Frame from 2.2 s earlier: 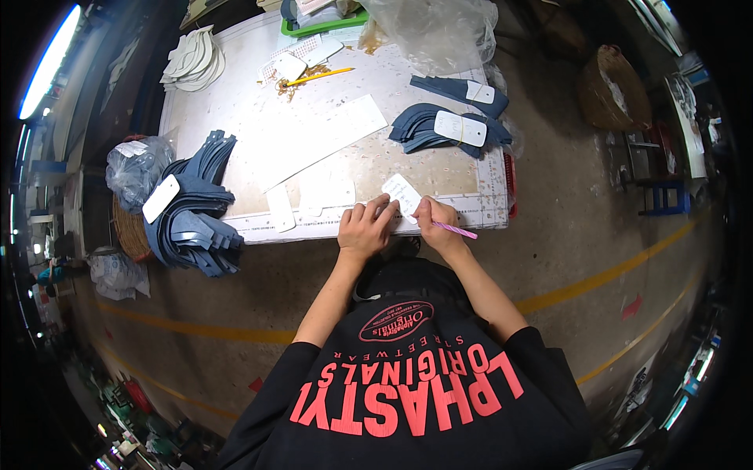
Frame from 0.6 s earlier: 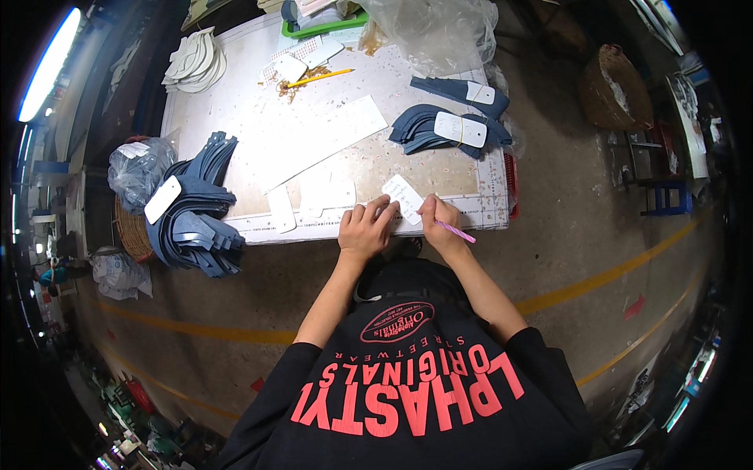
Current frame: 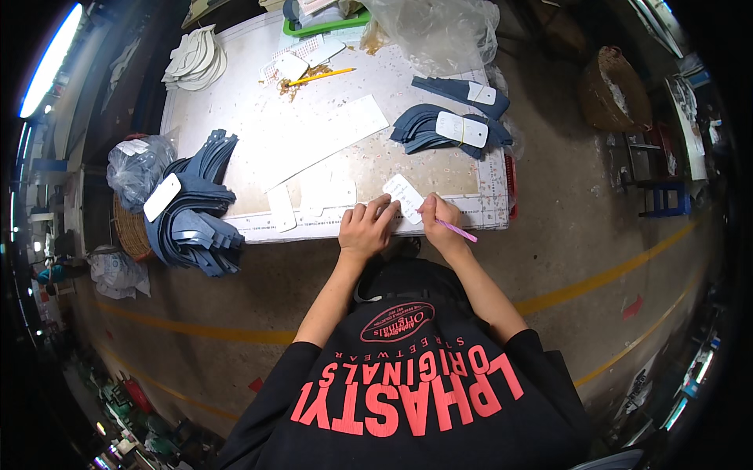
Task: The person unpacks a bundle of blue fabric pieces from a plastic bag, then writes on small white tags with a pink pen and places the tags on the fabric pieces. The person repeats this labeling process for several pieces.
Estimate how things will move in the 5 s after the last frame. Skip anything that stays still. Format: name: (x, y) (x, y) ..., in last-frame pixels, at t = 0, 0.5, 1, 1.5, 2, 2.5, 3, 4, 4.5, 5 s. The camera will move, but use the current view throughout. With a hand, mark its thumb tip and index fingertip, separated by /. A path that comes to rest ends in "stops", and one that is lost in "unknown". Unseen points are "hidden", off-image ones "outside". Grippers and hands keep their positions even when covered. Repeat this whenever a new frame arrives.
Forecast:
pink pen: (452, 227) (465, 224) (457, 225) (457, 228) (457, 227) (458, 228) (458, 226) (463, 252) (435, 265) (438, 253)
left hand: (383, 220)/(396, 201) (383, 221)/(394, 200) (385, 219)/(393, 199) (386, 219)/(393, 198) (384, 219)/(394, 199) (384, 219)/(394, 199) (382, 219)/(394, 200) (366, 208)/(362, 184) (369, 198)/(374, 173) (385, 193)/(393, 175)
right hand: (428, 196)/(423, 209) (441, 196)/(432, 212) (426, 203)/(424, 213) (428, 203)/(426, 211) (430, 201)/(427, 211) (435, 199)/(432, 209) (437, 197)/(435, 204) (432, 229)/(424, 224) (404, 246)/(392, 225) (408, 233)/(396, 223)

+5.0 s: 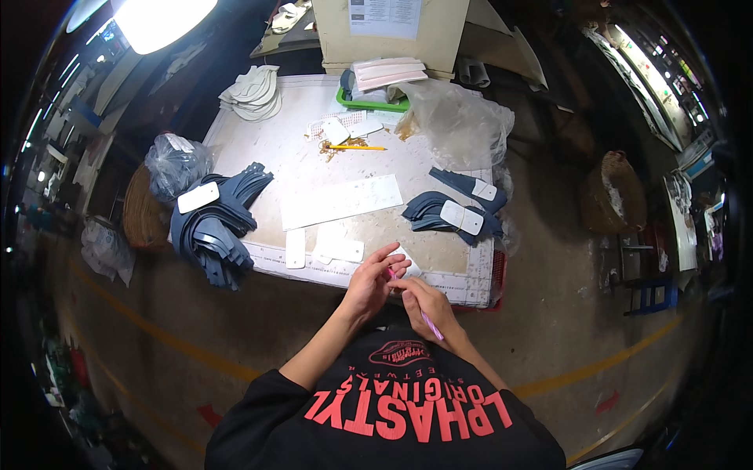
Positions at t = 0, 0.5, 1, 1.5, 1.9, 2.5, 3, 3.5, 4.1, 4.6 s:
pink pen: (422, 313) (447, 280) (461, 277) (461, 282) (459, 290) (460, 294) (425, 287) (422, 288) (416, 266) (381, 250)
long white paper strip: (341, 201) (341, 201) (335, 185) (330, 107) (319, 120) stops
bunch of blank white tags: (329, 248) (329, 248) (329, 248) (329, 248) (329, 248) (329, 248) (350, 239) (354, 237) (370, 242) (356, 234)
left hand: (388, 258)/(398, 245) (349, 233)/(349, 212) (297, 207)/(296, 197) (278, 99)/(284, 93) (295, 94)/(305, 78) (317, 241)/(292, 210) (346, 256)/(321, 226) (354, 255)/(326, 230) (371, 261)/(347, 238) (359, 251)/(344, 234)
right hand: (401, 292)/(392, 282) (445, 264)/(425, 266) (465, 263)/(443, 268) (468, 267)/(444, 271) (471, 278)/(450, 268) (458, 275)/(445, 276) (421, 290)/(414, 287) (420, 292)/(406, 284) (416, 273)/(412, 260) (371, 257)/(380, 234)

